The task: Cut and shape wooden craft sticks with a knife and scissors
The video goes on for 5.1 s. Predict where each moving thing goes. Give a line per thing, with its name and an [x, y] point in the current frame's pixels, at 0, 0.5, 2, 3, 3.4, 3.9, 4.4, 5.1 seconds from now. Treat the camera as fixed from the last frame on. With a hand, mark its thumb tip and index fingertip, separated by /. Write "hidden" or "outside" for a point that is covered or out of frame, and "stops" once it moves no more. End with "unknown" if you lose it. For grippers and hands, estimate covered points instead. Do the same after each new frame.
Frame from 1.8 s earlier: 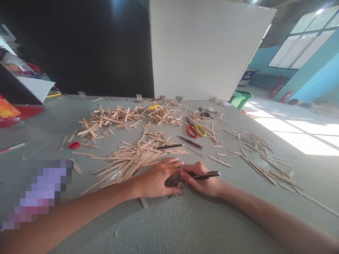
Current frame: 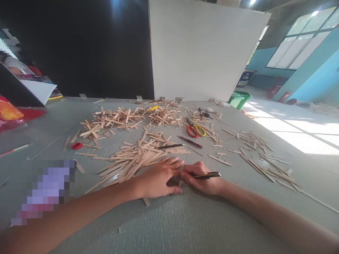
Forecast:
slim metal craft knife: [206, 176] [206, 175] [211, 173] [220, 166] [215, 164] [201, 175] stops
wooden craft stick with a slot: [180, 183] [180, 182] [179, 187] [179, 154] [179, 153] [178, 161] stops
left hand: [183, 195]/[189, 177] [183, 195]/[190, 175] [178, 180]/[180, 180] [182, 168]/[185, 151] [185, 166]/[186, 149] [182, 169]/[182, 160] [184, 171]/[185, 161] [183, 172]/[184, 159]
right hand: [182, 174]/[190, 183] [181, 175]/[188, 183] [185, 168]/[192, 178] [218, 167]/[224, 147] [215, 169]/[210, 157] [215, 189]/[201, 171] stops

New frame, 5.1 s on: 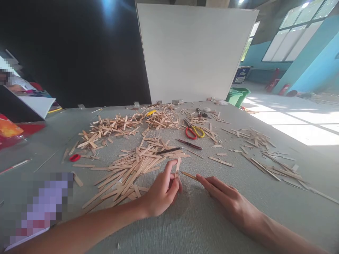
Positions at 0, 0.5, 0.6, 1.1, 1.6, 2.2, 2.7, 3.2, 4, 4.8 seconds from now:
slim metal craft knife: [198, 180] [198, 179] [198, 180] [193, 179] [187, 174] [185, 174] [193, 176] [198, 177] [205, 178] [188, 175]
right hand: [215, 193]/[198, 178] [214, 193]/[197, 178] [213, 195]/[198, 177] [211, 184]/[204, 187] [201, 176]/[195, 181] [206, 176]/[196, 180] [217, 183]/[194, 176] unknown

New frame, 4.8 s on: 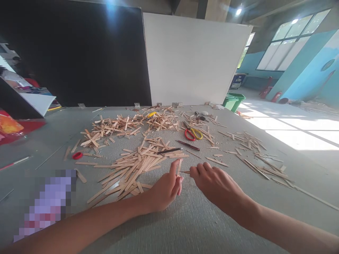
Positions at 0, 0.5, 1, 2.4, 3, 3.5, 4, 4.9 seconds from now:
slim metal craft knife: [189, 172] [184, 175] [184, 173] [184, 176] [184, 175] [181, 171] stops
right hand: [205, 176]/[199, 180] [201, 176]/[197, 182] [200, 175]/[194, 180] [197, 176]/[193, 180] [193, 177]/[193, 179] [192, 174]/[189, 176] [190, 172]/[189, 175] [191, 171]/[189, 174]

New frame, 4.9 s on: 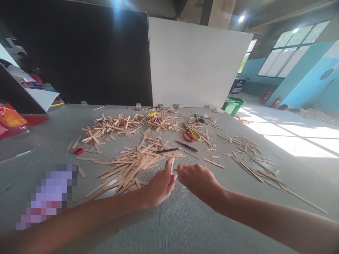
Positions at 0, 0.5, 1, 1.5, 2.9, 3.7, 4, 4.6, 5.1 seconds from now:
slim metal craft knife: [176, 170] [176, 168] [179, 171] [184, 168] [182, 171] [186, 171] [187, 172] [188, 172] [188, 169]
wooden craft stick with a slot: [173, 167] [172, 165] [174, 166] [179, 165] [174, 169] [179, 166] [180, 170] [182, 170] [181, 167]
left hand: [177, 174]/[176, 160] [177, 175]/[175, 160] [178, 175]/[178, 159] [177, 172]/[179, 157] [174, 164]/[174, 172] [179, 171]/[184, 163] [180, 173]/[186, 165] [181, 175]/[188, 167] [181, 171]/[186, 164]
right hand: [188, 170]/[186, 173] [188, 171]/[185, 173] [191, 172]/[186, 173] [188, 171]/[181, 170] [188, 174]/[181, 175] [202, 178]/[192, 181] [194, 173]/[194, 180] [191, 169]/[195, 181] [190, 169]/[193, 179]

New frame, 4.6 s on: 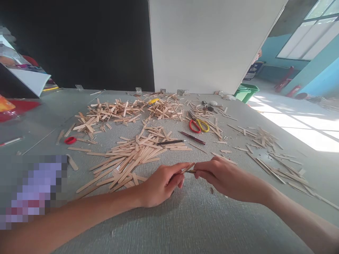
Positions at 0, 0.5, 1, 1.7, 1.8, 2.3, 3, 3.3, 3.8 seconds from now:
slim metal craft knife: [194, 171] [197, 170] [195, 166] [201, 169] [204, 170] [201, 170] [197, 169] [202, 170] [194, 166]
wooden craft stick with a slot: [187, 169] [186, 165] [182, 158] [183, 160] [184, 160] [184, 159] [184, 162] [185, 165] [183, 159]
left hand: [185, 176]/[194, 165] [185, 172]/[192, 161] [183, 167]/[187, 153] [186, 169]/[190, 156] [186, 168]/[190, 156] [186, 167]/[189, 156] [186, 170]/[191, 158] [187, 171]/[192, 160] [186, 167]/[192, 160]
right hand: [199, 169]/[202, 184] [198, 168]/[200, 181] [194, 164]/[195, 174] [199, 165]/[201, 175] [196, 165]/[202, 176] [191, 166]/[198, 177] [208, 170]/[199, 173] [196, 166]/[199, 178] [194, 165]/[192, 172]

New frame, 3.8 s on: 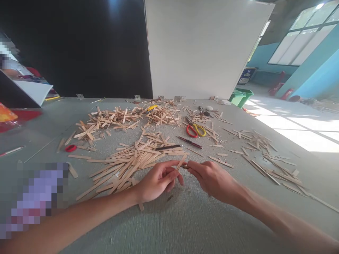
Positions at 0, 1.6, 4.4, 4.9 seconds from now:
slim metal craft knife: [187, 168] [190, 191] stops
wooden craft stick with a slot: [180, 163] [180, 165] [167, 195] [168, 194]
left hand: [183, 171]/[189, 164] [172, 151]/[173, 165] [173, 181]/[152, 197] [177, 181]/[153, 193]
right hand: [191, 169]/[189, 175] [188, 129]/[191, 125] unknown

